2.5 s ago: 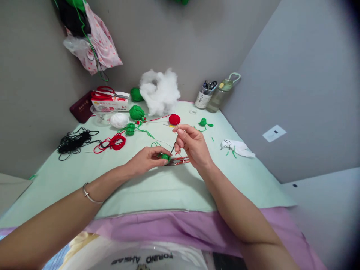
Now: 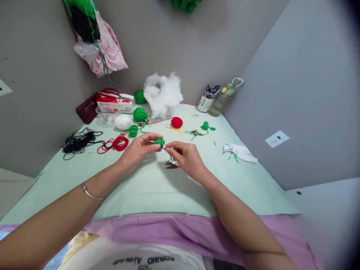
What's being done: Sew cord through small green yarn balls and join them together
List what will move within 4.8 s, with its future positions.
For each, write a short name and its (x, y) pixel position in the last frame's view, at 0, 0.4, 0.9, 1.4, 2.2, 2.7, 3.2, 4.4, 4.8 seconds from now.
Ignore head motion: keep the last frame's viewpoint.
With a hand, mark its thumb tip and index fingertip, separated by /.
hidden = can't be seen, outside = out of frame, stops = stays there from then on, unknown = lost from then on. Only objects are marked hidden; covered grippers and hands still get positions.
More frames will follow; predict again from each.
small green yarn ball: (160, 143) (161, 143) (161, 144) (159, 142) (159, 142) (160, 143) (161, 145) (165, 154) (162, 146)
sewing needle: (165, 149) (164, 147) (163, 149) (162, 147) (162, 147) (162, 148) (165, 146) (182, 134) (171, 142)
short black yarn strand: (170, 158) (168, 159) (165, 158) (163, 160) (165, 158) (163, 156) (160, 155) (177, 150) (172, 148)
left hand: (161, 145)/(162, 137) (161, 146)/(161, 139) (163, 146)/(161, 140) (161, 146)/(158, 139) (161, 146)/(158, 139) (161, 146)/(159, 140) (163, 145)/(161, 142) (168, 153)/(169, 151) (163, 147)/(165, 140)
right hand: (167, 149)/(164, 152) (165, 149)/(164, 153) (164, 148)/(166, 152) (165, 149)/(162, 151) (164, 148)/(163, 151) (163, 148)/(164, 152) (163, 150)/(167, 146) (182, 133)/(185, 138) (173, 143)/(171, 144)

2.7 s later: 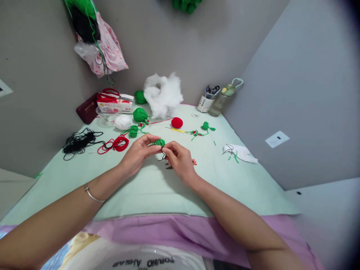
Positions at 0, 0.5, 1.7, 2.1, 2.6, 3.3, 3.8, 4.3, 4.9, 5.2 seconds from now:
small green yarn ball: (160, 143) (162, 146) (165, 154) (163, 146) (161, 145) (163, 147) (163, 147) (162, 146) (160, 149) (165, 153)
sewing needle: (162, 149) (165, 146) (182, 135) (171, 143) (170, 147) (168, 147) (168, 146) (167, 147) (163, 146) (165, 145)
short black yarn strand: (163, 157) (160, 155) (177, 150) (173, 149) (169, 151) (173, 155) (172, 155) hidden hidden hidden
left hand: (162, 146)/(159, 140) (163, 146)/(161, 142) (168, 153)/(169, 151) (163, 147)/(166, 141) (163, 149)/(163, 139) (164, 151)/(166, 141) (164, 150)/(165, 141) (164, 149)/(164, 141) (167, 154)/(163, 149) (168, 157)/(164, 153)
right hand: (163, 148)/(164, 153) (163, 150)/(167, 146) (183, 134)/(185, 138) (174, 143)/(171, 145) (173, 148)/(169, 151) (170, 149)/(167, 151) (169, 148)/(169, 151) (168, 148)/(167, 149) (167, 149)/(164, 153) (167, 143)/(166, 147)

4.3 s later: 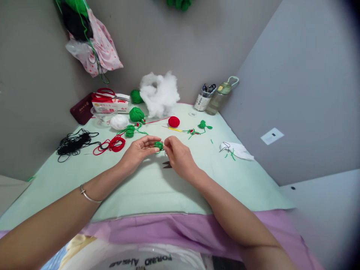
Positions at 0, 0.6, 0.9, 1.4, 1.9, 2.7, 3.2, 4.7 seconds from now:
sewing needle: (164, 146) (160, 146) (161, 144) (169, 136) (163, 143) (163, 145) (164, 146) (166, 142)
short black yarn strand: hidden hidden hidden (167, 143) (164, 144) (164, 149) (165, 151) (166, 152)
left hand: (161, 149)/(161, 140) (164, 154)/(160, 148) (165, 156)/(161, 152) (161, 149)/(159, 143) (158, 146)/(156, 138) (162, 150)/(159, 142) (161, 150)/(160, 143) (165, 156)/(164, 149)
right hand: (165, 147)/(164, 148) (164, 148)/(161, 153) (163, 142)/(163, 146) (171, 137)/(172, 139) (169, 144)/(165, 147) (165, 148)/(162, 150) (166, 148)/(164, 150) (166, 141)/(168, 143)

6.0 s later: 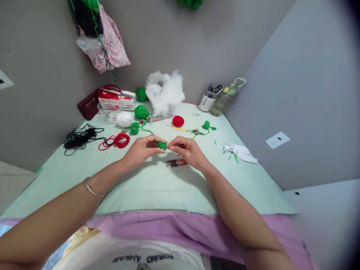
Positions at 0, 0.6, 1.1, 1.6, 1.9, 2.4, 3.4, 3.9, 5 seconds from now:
small green yarn ball: (163, 146) (162, 147) (163, 151) (169, 149) stops
sewing needle: (168, 146) (167, 145) (164, 146) (180, 136) stops
left hand: (167, 151)/(166, 144) (168, 151)/(161, 145) (169, 156)/(164, 152) (159, 139)/(158, 133) (104, 97)/(102, 88) (89, 97)/(91, 92) (96, 101)/(96, 90) (97, 101)/(97, 89) unknown
right hand: (169, 148)/(168, 149) (170, 149)/(166, 148) (168, 145)/(166, 148) (179, 133)/(181, 138) stops

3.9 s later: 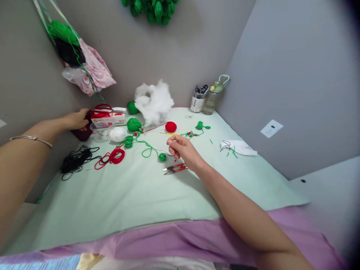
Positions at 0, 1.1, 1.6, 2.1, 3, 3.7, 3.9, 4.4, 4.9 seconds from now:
small green yarn ball: (162, 157) (162, 157) (162, 157) (162, 157) (162, 158) (156, 149) (153, 151) (161, 166) (159, 157)
sewing needle: (169, 140) (169, 140) (171, 139) (171, 139) (172, 145) (162, 148) (163, 150) (166, 149) (167, 146)
right hand: (167, 140)/(169, 145) (168, 140)/(171, 144) (170, 139)/(172, 142) (170, 138)/(173, 142) (175, 146)/(172, 148) (164, 159)/(157, 154) (164, 148)/(165, 154) (165, 146)/(175, 151) (170, 141)/(171, 147)

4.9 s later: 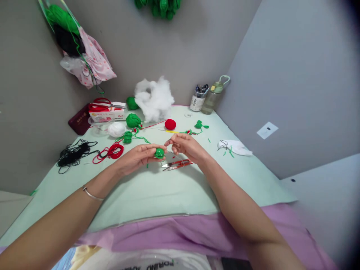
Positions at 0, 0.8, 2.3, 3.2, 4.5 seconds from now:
small green yarn ball: (159, 153) (155, 147) (159, 154) (150, 133) (134, 133)
red thread snips: (177, 165) (175, 146) (167, 166) stops
left hand: (158, 148)/(166, 149) (156, 149)/(158, 136) (161, 157)/(164, 139) (117, 161)/(121, 158) (83, 141)/(89, 137)
right hand: (171, 137)/(171, 144) (172, 142)/(174, 150) (158, 154)/(156, 146) (146, 129)/(154, 136) (171, 149)/(171, 152)

